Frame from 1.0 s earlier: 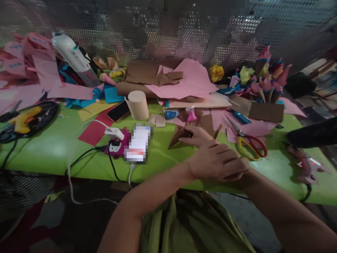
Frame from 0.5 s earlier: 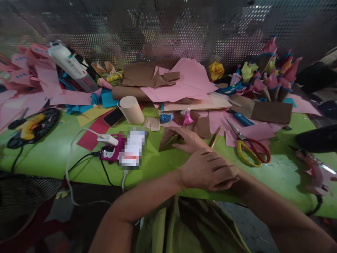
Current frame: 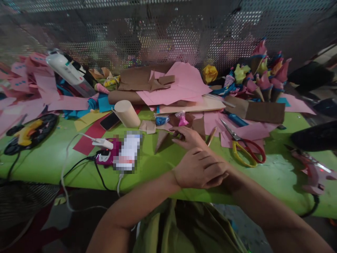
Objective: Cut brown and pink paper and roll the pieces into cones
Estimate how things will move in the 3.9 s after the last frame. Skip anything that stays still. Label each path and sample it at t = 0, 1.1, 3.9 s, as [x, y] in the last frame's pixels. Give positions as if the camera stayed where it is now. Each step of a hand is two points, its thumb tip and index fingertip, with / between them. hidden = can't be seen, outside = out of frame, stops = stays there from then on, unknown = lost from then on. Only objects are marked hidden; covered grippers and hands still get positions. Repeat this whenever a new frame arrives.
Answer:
pink paper sheet: hidden [184, 86] [178, 164]
left hand: [224, 175]/[224, 169] [172, 102]/[170, 103] [217, 183]/[219, 183]
right hand: [173, 139]/[168, 131] [190, 123]/[183, 119] unknown

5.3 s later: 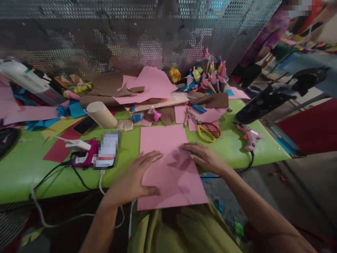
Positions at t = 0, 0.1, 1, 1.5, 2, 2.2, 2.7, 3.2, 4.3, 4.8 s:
pink paper sheet: [168, 167] [167, 166] [167, 152] [165, 149] [166, 151] [165, 151] [164, 151] stops
left hand: [162, 188]/[166, 156] [149, 193]/[157, 162] [144, 176]/[153, 172] [143, 159]/[143, 149] [142, 160]/[146, 153] [142, 160]/[145, 152] [142, 160]/[145, 152] [142, 161]/[145, 150] [149, 164]/[164, 157] [161, 180]/[171, 163]
right hand: [188, 156]/[179, 149] [190, 157]/[180, 149] [192, 159]/[191, 164] [187, 148]/[184, 138] [187, 149]/[182, 148] [187, 149]/[182, 147] [186, 149]/[181, 146] [186, 147]/[178, 144] stops

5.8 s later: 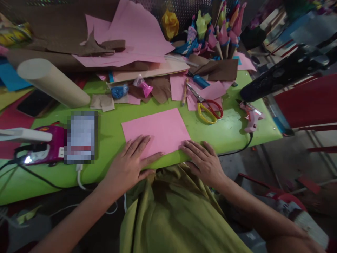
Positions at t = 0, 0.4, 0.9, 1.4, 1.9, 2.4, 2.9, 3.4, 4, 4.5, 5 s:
blue utility knife: [201, 82] [201, 82] [201, 82] [201, 82] [201, 82] [209, 63] [271, 16] [219, 141] [213, 146] stops
left hand: [151, 168]/[162, 151] [130, 178]/[140, 162] [160, 168]/[164, 148] [160, 162]/[167, 144] [159, 161]/[168, 144] [150, 152]/[162, 137] [156, 139]/[163, 123] [171, 139]/[173, 120] stops
right hand: [187, 160]/[181, 146] [183, 162]/[175, 150] [186, 158]/[179, 147] [200, 126]/[193, 115] [202, 81]/[200, 77] [210, 69]/[209, 59] [247, 45]/[264, 0] [219, 143]/[212, 133] [214, 149]/[206, 140] stops

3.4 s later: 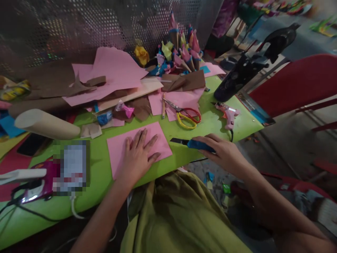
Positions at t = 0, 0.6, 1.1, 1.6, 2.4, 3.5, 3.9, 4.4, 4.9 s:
blue utility knife: [199, 145] [196, 152] [198, 150] [197, 149] [193, 155] [182, 168] [176, 171] [169, 176] [156, 184]
left hand: [158, 152]/[157, 134] [159, 152]/[157, 134] [158, 153]/[157, 134] [158, 152]/[156, 134] [158, 152]/[157, 134] [161, 151]/[158, 134] [150, 149]/[152, 134] [146, 156]/[146, 140] [144, 156]/[147, 140]
right hand: [200, 148]/[193, 139] [198, 154]/[190, 146] [201, 153]/[193, 145] [199, 152]/[192, 145] [195, 161]/[187, 152] [185, 173]/[177, 161] [181, 175]/[172, 163] [175, 179]/[166, 167] [163, 186]/[153, 173]

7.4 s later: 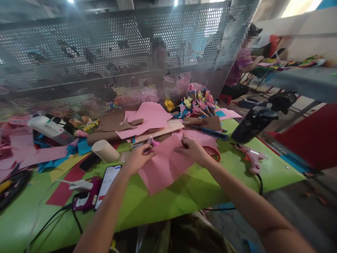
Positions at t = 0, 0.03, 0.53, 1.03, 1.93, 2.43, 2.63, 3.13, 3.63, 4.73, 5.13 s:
pink paper sheet: [166, 163] [166, 164] [155, 120] [158, 135] [167, 173] [167, 181] [167, 181] [165, 178] [162, 176] stops
left hand: [157, 155]/[153, 158] [156, 153]/[153, 156] [132, 139]/[125, 134] [136, 143]/[135, 138] [157, 186]/[168, 174] [166, 201]/[172, 189] [164, 200]/[171, 191] [163, 201]/[169, 189] [163, 193]/[161, 174] [156, 186]/[162, 175] [157, 185]/[162, 175]
right hand: [173, 150]/[183, 153] [173, 148]/[183, 152] [169, 113]/[172, 120] unknown

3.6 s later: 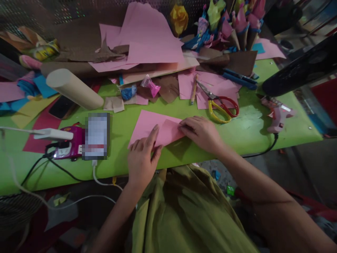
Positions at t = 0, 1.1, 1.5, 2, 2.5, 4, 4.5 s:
left hand: [159, 146]/[158, 126] [151, 138]/[158, 128] [151, 137]/[158, 127] [152, 138]/[160, 125] [152, 136]/[160, 125] [156, 139]/[158, 128] [145, 147]/[152, 134]
right hand: [179, 128]/[179, 130] [187, 125]/[185, 119] [187, 124]/[186, 118] [192, 137]/[183, 129] [194, 141]/[185, 130] [191, 142]/[180, 132] [186, 144]/[178, 134]

